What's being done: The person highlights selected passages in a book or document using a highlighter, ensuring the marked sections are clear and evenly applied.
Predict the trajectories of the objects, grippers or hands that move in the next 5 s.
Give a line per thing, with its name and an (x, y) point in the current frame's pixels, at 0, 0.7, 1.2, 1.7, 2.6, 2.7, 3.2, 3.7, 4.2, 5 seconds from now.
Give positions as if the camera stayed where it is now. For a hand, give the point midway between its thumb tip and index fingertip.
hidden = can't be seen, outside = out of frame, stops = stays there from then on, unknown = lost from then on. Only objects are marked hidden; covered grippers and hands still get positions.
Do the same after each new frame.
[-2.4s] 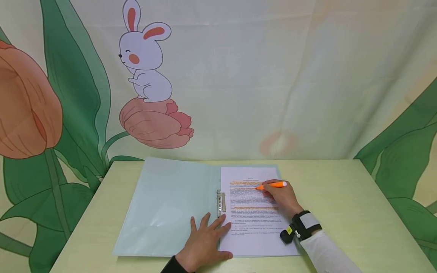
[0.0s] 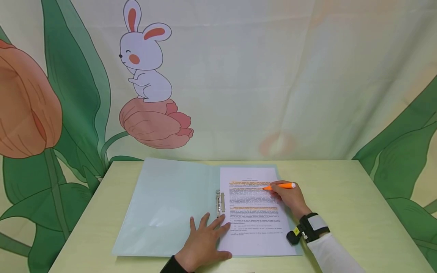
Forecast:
orange highlighter: (280, 187) (283, 186) (285, 186) (287, 187) (289, 187) (289, 187) (290, 187) (293, 185) (291, 182) (268, 176)
right hand: (261, 180) (263, 180) (266, 180) (267, 180) (269, 179) (269, 180) (270, 179) (271, 177) (270, 174) (249, 169)

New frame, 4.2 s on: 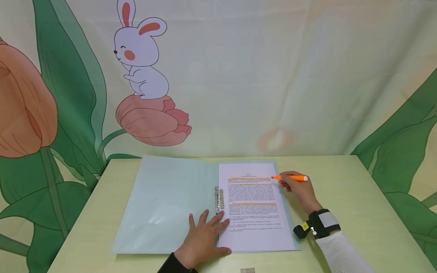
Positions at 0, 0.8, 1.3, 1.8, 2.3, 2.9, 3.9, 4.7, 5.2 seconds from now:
orange highlighter: (290, 178) (267, 172) (258, 174) (252, 178) (246, 181) (244, 183) (243, 185) (246, 185) (249, 184)
right hand: (269, 171) (248, 166) (241, 168) (236, 172) (232, 174) (230, 177) (229, 178) (231, 178) (234, 177)

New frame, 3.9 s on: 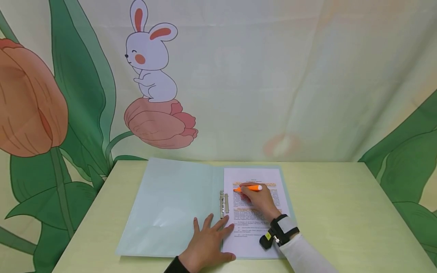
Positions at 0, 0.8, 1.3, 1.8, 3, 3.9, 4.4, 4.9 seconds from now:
orange highlighter: (248, 189) (250, 189) (254, 189) (257, 189) (263, 189) (268, 190) (272, 189) (275, 189)
right hand: (234, 182) (236, 182) (239, 181) (241, 182) (247, 182) (251, 182) (255, 182) (257, 183)

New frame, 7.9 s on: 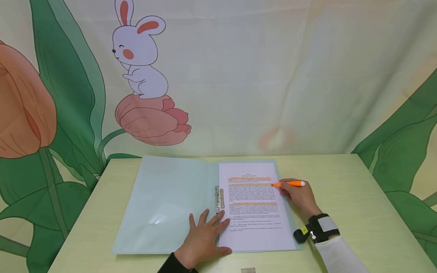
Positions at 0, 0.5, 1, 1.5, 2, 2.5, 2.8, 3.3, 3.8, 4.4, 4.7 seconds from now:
orange highlighter: (289, 184) (290, 184) (293, 179) (290, 176) (280, 184) (265, 199) (260, 203) (254, 211) (252, 214) stops
right hand: (269, 177) (270, 177) (272, 171) (269, 168) (260, 175) (245, 188) (241, 193) (236, 201) (235, 205) stops

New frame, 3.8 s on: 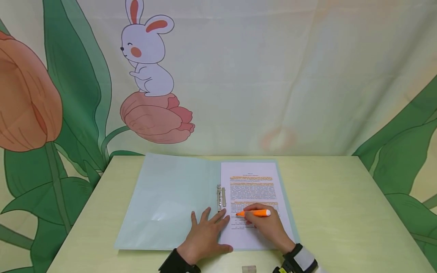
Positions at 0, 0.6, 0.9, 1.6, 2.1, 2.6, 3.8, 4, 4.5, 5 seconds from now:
orange highlighter: (253, 213) (252, 213) (252, 213) (252, 213) (254, 213) (256, 213) (264, 213) (266, 213) (268, 213) (271, 213)
right hand: (236, 204) (236, 204) (236, 204) (236, 204) (238, 204) (239, 204) (246, 203) (248, 203) (250, 203) (253, 204)

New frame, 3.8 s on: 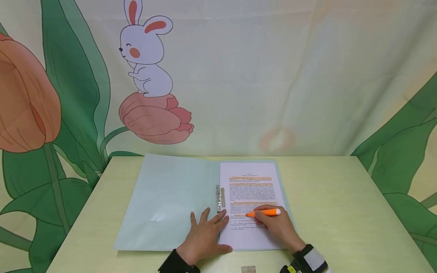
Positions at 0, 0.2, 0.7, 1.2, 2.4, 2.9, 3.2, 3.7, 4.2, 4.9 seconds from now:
orange highlighter: (264, 213) (265, 213) (268, 214) (271, 213) (279, 214) (282, 215) (284, 214) (288, 215) (291, 215) (294, 215)
right hand: (245, 204) (247, 204) (249, 204) (252, 204) (259, 204) (262, 204) (264, 204) (268, 205) (270, 204) (273, 203)

